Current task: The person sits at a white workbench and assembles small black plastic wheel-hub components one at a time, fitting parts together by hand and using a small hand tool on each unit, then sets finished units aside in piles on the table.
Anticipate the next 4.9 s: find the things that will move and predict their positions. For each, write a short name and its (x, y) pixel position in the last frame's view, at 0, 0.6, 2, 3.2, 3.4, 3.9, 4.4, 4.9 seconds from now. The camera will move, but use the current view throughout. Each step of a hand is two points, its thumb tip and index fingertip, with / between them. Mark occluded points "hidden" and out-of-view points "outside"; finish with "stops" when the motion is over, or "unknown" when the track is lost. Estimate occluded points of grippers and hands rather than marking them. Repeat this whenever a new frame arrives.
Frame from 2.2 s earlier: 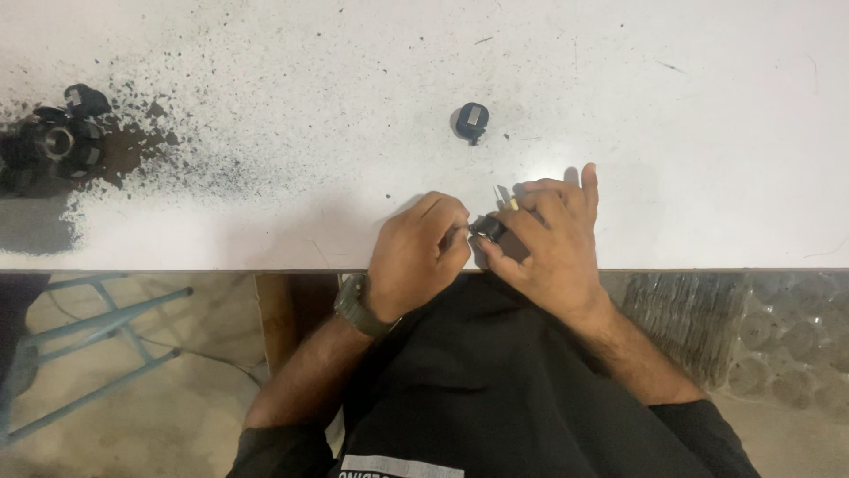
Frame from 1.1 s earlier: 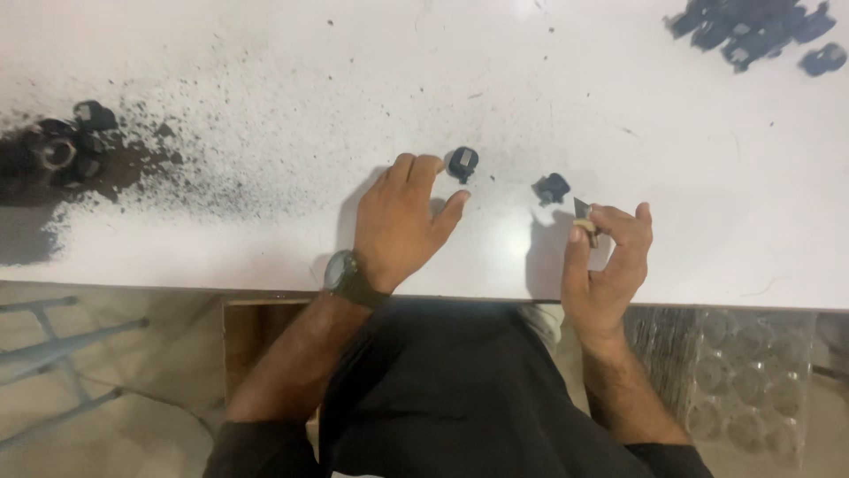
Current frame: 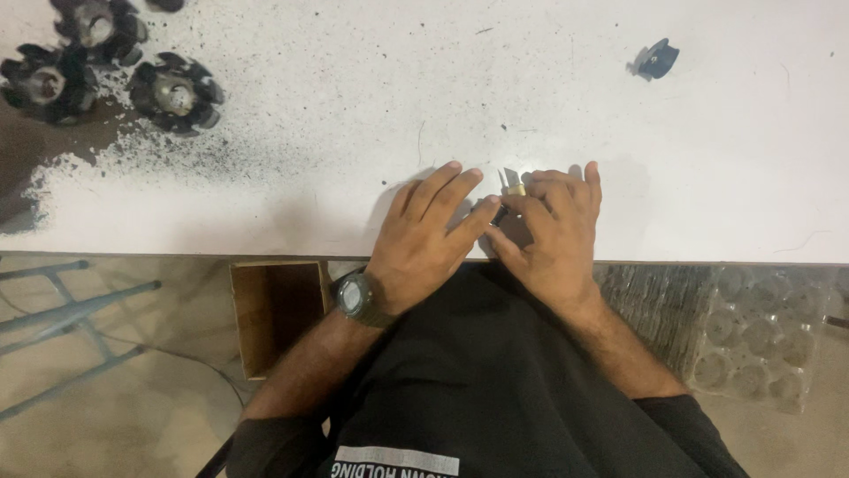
small black plastic bobbin: (496, 212) (493, 212) (491, 212) (486, 217) (485, 218) (476, 220) (481, 224) (482, 225)
small blade with taped handle: (513, 186) (529, 218) (507, 253) (512, 196) (513, 200) (499, 190) (503, 201) (503, 204)
left hand: (479, 229)/(490, 201) (472, 228)/(472, 219) (475, 231)/(473, 223) (466, 221)/(465, 210) (467, 228)/(466, 222) (456, 233)/(457, 221) (456, 231)/(452, 223) (466, 223)/(461, 213)
right hand: (489, 232)/(505, 201) (514, 233)/(513, 221) (502, 249)/(507, 248) (498, 233)/(504, 212) (496, 237)/(506, 219) (480, 240)/(487, 203) (478, 242)/(494, 219) (479, 241)/(496, 218)

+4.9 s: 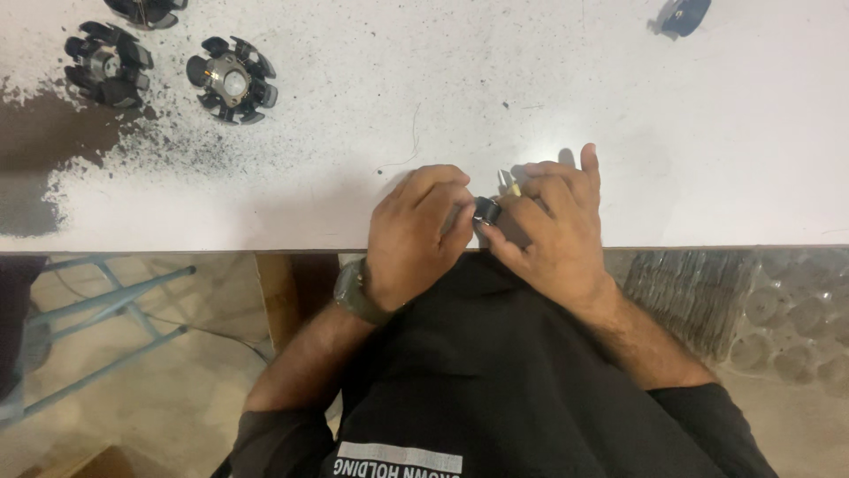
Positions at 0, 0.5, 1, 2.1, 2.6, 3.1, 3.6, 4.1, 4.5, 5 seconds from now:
small blade with taped handle: (511, 186) (521, 185) (517, 238) (383, 199) outside (510, 18) (437, 159) (439, 158) (447, 128) (464, 55)
black spoked hub with metal centre: (232, 81) (232, 81) (232, 81) (232, 81) (232, 81) (232, 81) (232, 81) (232, 81) (294, 94) (478, 165)
black spoked hub with metal centre: (106, 65) (106, 65) (106, 65) (106, 65) (106, 65) (106, 65) (106, 65) (106, 65) (175, 41) (372, 98)
black spoked hub with metal centre: (143, 9) (143, 9) (143, 9) (143, 9) (143, 9) (143, 9) (143, 9) (143, 9) outside (477, 29)
black spoked hub with metal centre: hidden hidden (51, 79) (51, 79) (51, 79) (51, 79) (51, 79) (51, 79) (51, 79) (151, 50)
left hand: (469, 209)/(462, 199) (467, 212)/(458, 208) (482, 221)/(469, 216) outside outside (420, 178)/(407, 155) (316, 206)/(323, 188) (234, 58)/(166, 15) (298, 40)/outside outside
right hand: (486, 227)/(502, 202) (494, 226)/(511, 202) (505, 233)/(510, 223) (388, 205)/(388, 190) (597, 3)/outside (496, 21)/(496, 24) (439, 172)/(443, 164) (455, 164)/(464, 153) (453, 138)/(466, 129) (467, 72)/(478, 57)

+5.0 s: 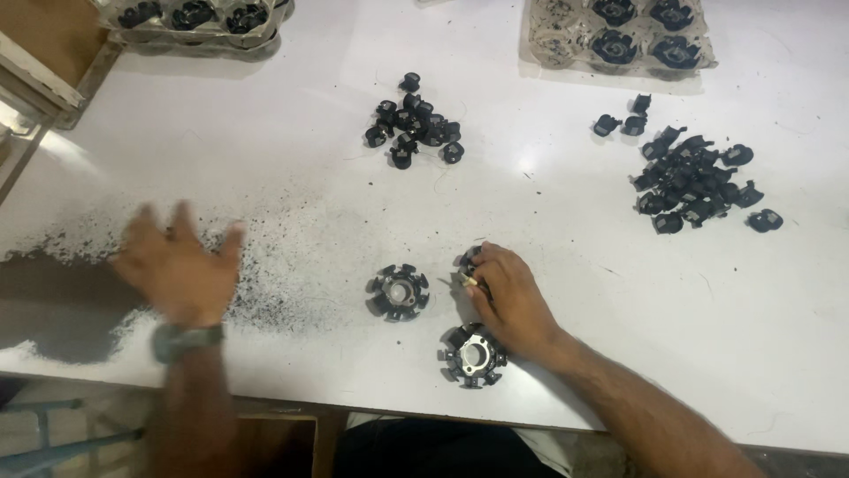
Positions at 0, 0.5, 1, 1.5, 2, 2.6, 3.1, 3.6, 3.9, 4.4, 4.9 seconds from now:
small blade with taped handle: (467, 280) (489, 275) (565, 359) (562, 353) (522, 367) (516, 374) (524, 389) (516, 386) (516, 387) (514, 401) (510, 399)
black spoked hub with metal centre: (474, 355) (474, 355) (476, 366) (482, 370) (479, 375) (475, 377) (487, 379) (481, 375) (480, 375) (482, 382) (482, 383)
black spoked hub with metal centre: (478, 268) (480, 276) (490, 281) stops
black spoked hub with metal centre: (256, 248) (342, 240) (381, 247) stops
left hand: (242, 216)/(176, 191) (379, 248)/(352, 208) (481, 408)/(484, 314) (491, 421)/(488, 317) (492, 404)/(473, 353) (436, 388)/(429, 377) (487, 385)/(488, 362) (478, 359)/(470, 348) (471, 377)/(469, 360) (480, 379)/(478, 368) (488, 388)/(484, 378)
right hand: (469, 291)/(476, 283) (490, 281)/(494, 279) (565, 367)/(569, 366) (561, 361)/(563, 360) (518, 373)/(530, 365) (507, 375)/(522, 368) (513, 385)/(525, 378) (506, 381)/(515, 372) (504, 382)/(516, 373) (506, 396)/(514, 388) (503, 394)/(511, 387)

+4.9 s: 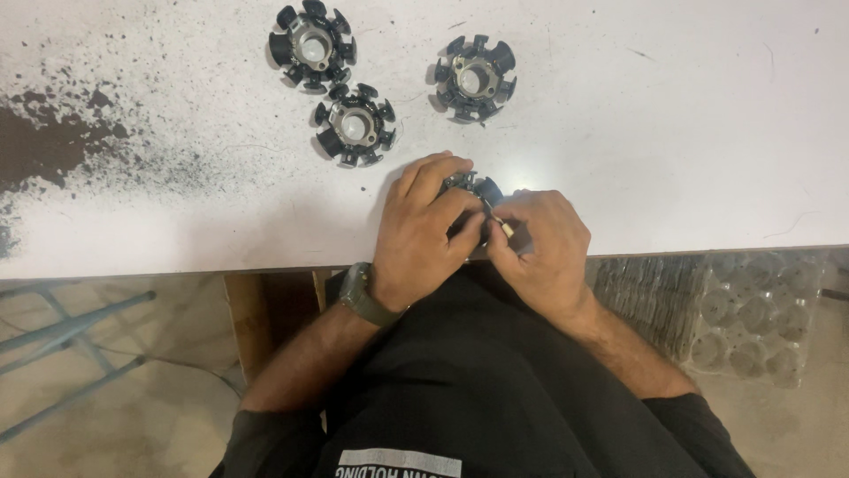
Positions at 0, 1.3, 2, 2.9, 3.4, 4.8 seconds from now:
small blade with taped handle: (503, 226) (519, 216) (508, 213) (497, 225) (484, 223) (516, 174)
black spoked hub with metal centre: (468, 211) (464, 207) (468, 216) (469, 218) (468, 220) (621, 124)
black spoked hub with metal centre: (474, 78) (474, 78) (474, 78) (474, 78) (474, 78) (473, 181)
left hand: (476, 217)/(470, 207) (457, 200)/(448, 179) (459, 205)/(462, 192) (453, 211)/(448, 199) (448, 221)/(447, 205) (478, 198)/(462, 168)
right hand: (494, 222)/(503, 213) (507, 212)/(523, 204) (500, 211)/(508, 204) (489, 217)/(497, 211) (479, 223)/(487, 215) (504, 174)/(510, 166)

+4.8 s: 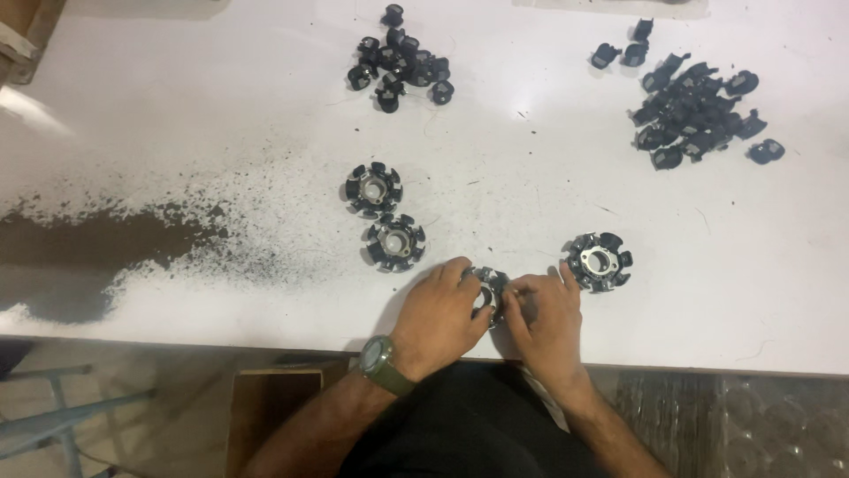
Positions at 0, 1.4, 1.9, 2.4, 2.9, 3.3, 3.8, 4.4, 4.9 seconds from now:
small blade with taped handle: (517, 295) (518, 306) (521, 313) (520, 315) (516, 315) (512, 312) (512, 334) stops
black spoked hub with metal centre: (483, 297) (485, 308) (486, 310) (483, 313) (482, 316) (476, 314) (477, 318) stops
left hand: (487, 312)/(475, 287) (490, 312)/(484, 298) (493, 313)/(488, 298) (491, 316)/(485, 303) (487, 321)/(481, 308) stops
right hand: (508, 294)/(513, 288) (512, 306)/(518, 299) (511, 311)/(519, 303) (509, 311)/(517, 304) (506, 317)/(515, 304) (505, 313)/(513, 300) (503, 331)/(509, 320) stops

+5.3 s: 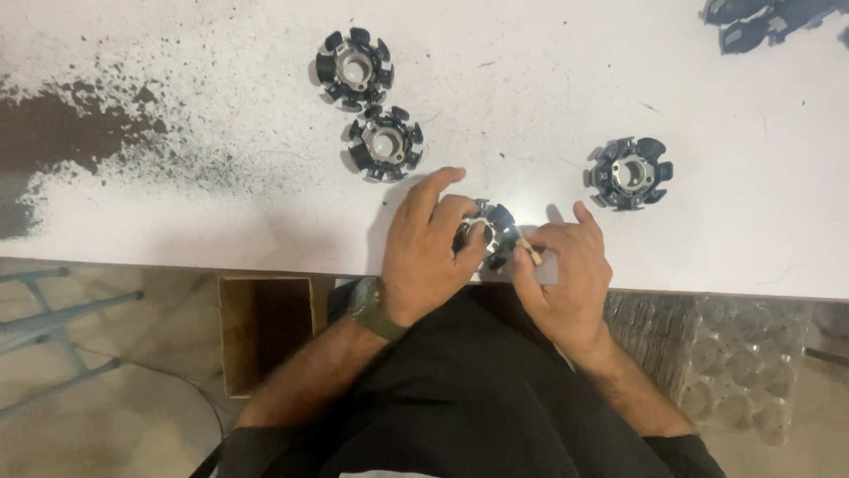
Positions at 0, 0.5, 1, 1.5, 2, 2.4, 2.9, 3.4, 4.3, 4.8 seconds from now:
small blade with taped handle: (531, 251) (522, 227) (514, 230) (516, 230) (516, 237) (517, 238) (518, 248) (507, 253) (492, 241) (606, 194)
black spoked hub with metal centre: (630, 174) (630, 174) (630, 174) (630, 174) (630, 174) (630, 174) (630, 174) (630, 174) (630, 174) (659, 156)
black spoked hub with metal centre: (483, 235) (478, 229) (479, 234) (473, 233) (476, 238) (475, 238) (478, 243) (478, 244) (482, 239) (577, 193)
left hand: (475, 227)/(469, 208) (474, 204)/(472, 194) (478, 202)/(472, 196) (453, 226)/(450, 217) (473, 226)/(472, 208) (466, 225)/(469, 209) (466, 228)/(469, 212) (465, 232)/(466, 216) (463, 234)/(463, 220) (307, 172)/(273, 148)
right hand: (519, 247)/(529, 235) (508, 224)/(520, 212) (501, 230)/(512, 217) (501, 229)/(510, 216) (505, 234)/(516, 221) (505, 234)/(517, 221) (506, 244)/(515, 238) (493, 250)/(499, 239) (492, 249)/(493, 233) (596, 194)/(609, 182)

